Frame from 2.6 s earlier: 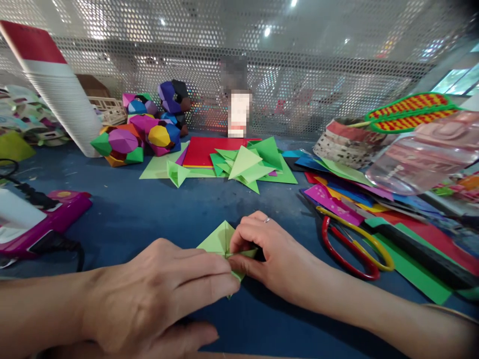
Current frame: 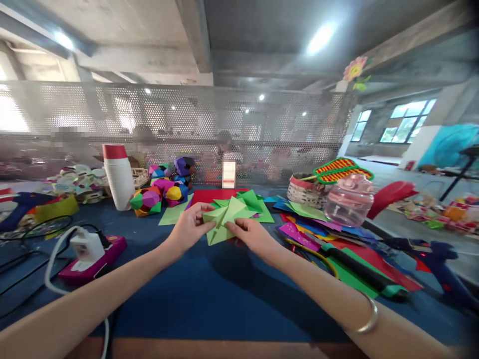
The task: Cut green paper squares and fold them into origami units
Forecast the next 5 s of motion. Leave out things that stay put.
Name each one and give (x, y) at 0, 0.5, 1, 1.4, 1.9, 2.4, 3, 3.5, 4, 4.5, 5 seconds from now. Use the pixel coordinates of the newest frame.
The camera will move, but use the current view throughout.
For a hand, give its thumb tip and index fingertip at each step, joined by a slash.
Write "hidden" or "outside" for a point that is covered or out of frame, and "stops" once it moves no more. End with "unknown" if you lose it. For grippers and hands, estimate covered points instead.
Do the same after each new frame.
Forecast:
light green folded origami unit: (219, 224) (209, 231) (211, 233) (213, 231) (214, 227) (206, 240) (210, 234) (218, 223) (222, 223) stops
left hand: (222, 223)/(216, 212) (208, 218)/(204, 223) (207, 221)/(210, 225) (208, 226)/(212, 225) (213, 232)/(212, 225) (210, 219)/(209, 229) (213, 226)/(209, 231) (216, 235)/(214, 231) (214, 233)/(206, 238) (212, 233)/(210, 235) (211, 237)/(218, 219)
right hand: (224, 222)/(226, 230) (215, 234)/(223, 242) (217, 239)/(226, 243) (218, 235)/(222, 238) (217, 237)/(218, 237) (221, 244)/(225, 249) (224, 239)/(224, 244) (227, 234)/(231, 239) (229, 234)/(227, 235) (227, 234)/(227, 235) (225, 235)/(225, 235)

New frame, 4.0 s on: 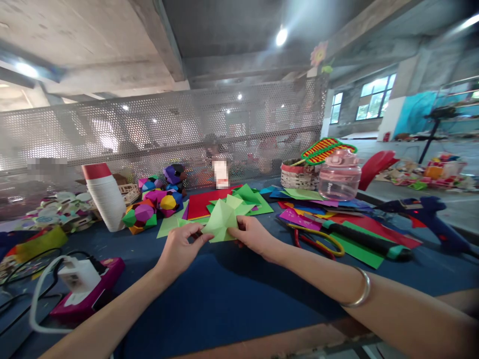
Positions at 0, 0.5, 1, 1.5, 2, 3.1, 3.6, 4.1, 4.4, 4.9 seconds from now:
light green folded origami unit: (221, 221) (221, 221) (220, 225) (216, 226) (215, 232) (216, 232) (215, 236) (206, 234) (207, 239) (210, 241)
left hand: (214, 233)/(207, 240) (212, 234)/(211, 236) (212, 238)/(216, 219) (209, 232)/(211, 231) (210, 234)/(208, 217) (223, 243)/(212, 253) (221, 246)/(216, 249) (216, 238)/(213, 236) (218, 244)/(216, 241) (214, 247)/(217, 238)
right hand: (230, 232)/(228, 233) (228, 232)/(228, 233) (226, 233)/(226, 234) (226, 236)/(219, 227) (225, 240)/(224, 239) (224, 236)/(222, 237) (223, 238)/(217, 237) (223, 243)/(213, 237) (217, 243)/(217, 247) (220, 244)/(217, 231)

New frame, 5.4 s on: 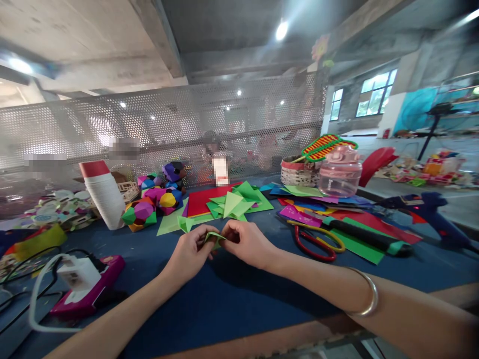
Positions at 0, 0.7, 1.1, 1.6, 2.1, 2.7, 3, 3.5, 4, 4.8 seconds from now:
light green folded origami unit: (214, 238) (213, 237) (212, 238) (213, 236) (215, 229) (217, 227) (218, 226) (214, 233) stops
left hand: (217, 240)/(221, 236) (211, 238)/(216, 240) (208, 243)/(215, 239) (208, 239)/(214, 242) (210, 234)/(211, 242) (208, 232)/(211, 245) (208, 232)/(209, 246) (209, 236)/(207, 246) (211, 240)/(208, 251) (214, 239)/(209, 253)
right hand: (223, 244)/(223, 243) (220, 244)/(224, 247) (220, 243)/(223, 248) (223, 245)/(225, 246) (223, 236)/(225, 237) (225, 231)/(225, 232) (226, 233)/(224, 234) (224, 241)/(220, 238) (221, 246)/(231, 253) (221, 240)/(228, 250)

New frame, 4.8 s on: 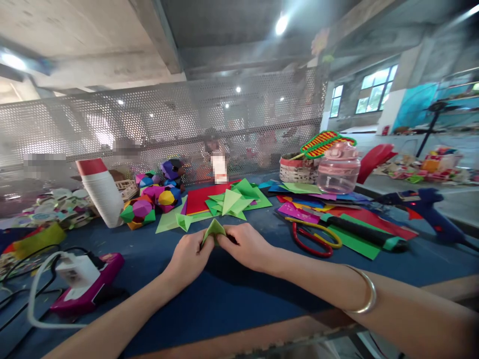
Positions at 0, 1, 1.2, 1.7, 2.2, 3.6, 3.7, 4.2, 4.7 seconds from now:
light green folded origami unit: (214, 230) (214, 226) (212, 223) (202, 223) (191, 216) stops
light green paper triangle: (231, 198) (231, 198) (231, 198) (231, 198) (230, 200) (221, 232) (220, 232) (224, 249) (228, 250)
left hand: (213, 236)/(208, 250) (209, 233)/(202, 246) (204, 227)/(194, 240) (207, 225)/(210, 218) (210, 230)/(211, 225) (204, 229)/(212, 231) (202, 229)/(210, 233) (213, 257)/(226, 245) (233, 271)/(237, 277)
right hand: (219, 236)/(227, 246) (220, 235)/(229, 246) (220, 232)/(229, 244) (231, 230)/(226, 232) (233, 204)/(234, 197) (223, 247)/(217, 231) (226, 237)/(221, 233) (234, 247)/(231, 249) (250, 275)/(251, 279)

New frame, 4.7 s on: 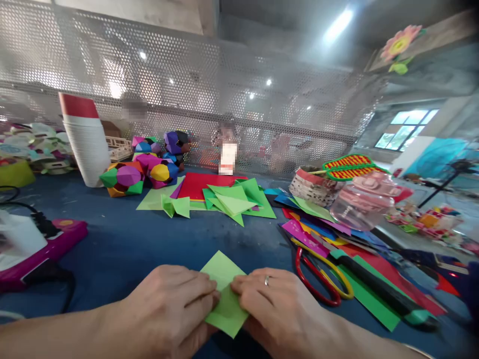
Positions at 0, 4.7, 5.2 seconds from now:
light green paper triangle: (225, 292) (215, 276) (207, 279)
right hand: (236, 310)/(235, 312) (240, 291)/(225, 301) (237, 293)/(222, 299)

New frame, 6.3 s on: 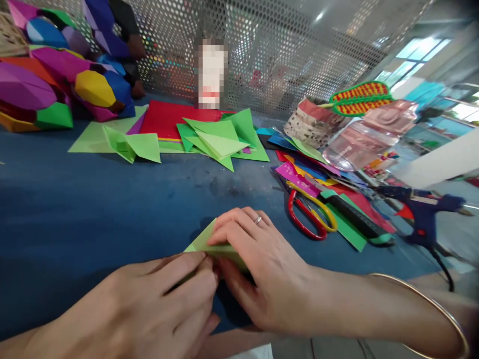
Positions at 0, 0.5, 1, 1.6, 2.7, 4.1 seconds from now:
light green paper triangle: (210, 244) (220, 252) (220, 251) (198, 265) (231, 175) (208, 247)
left hand: (216, 303)/(205, 308) (191, 315)/(213, 288) unknown
right hand: (222, 263)/(211, 254) (265, 263)/(242, 224) (241, 254)/(241, 231) (204, 285)/(219, 237) (225, 187)/(225, 174) (243, 198)/(231, 193)

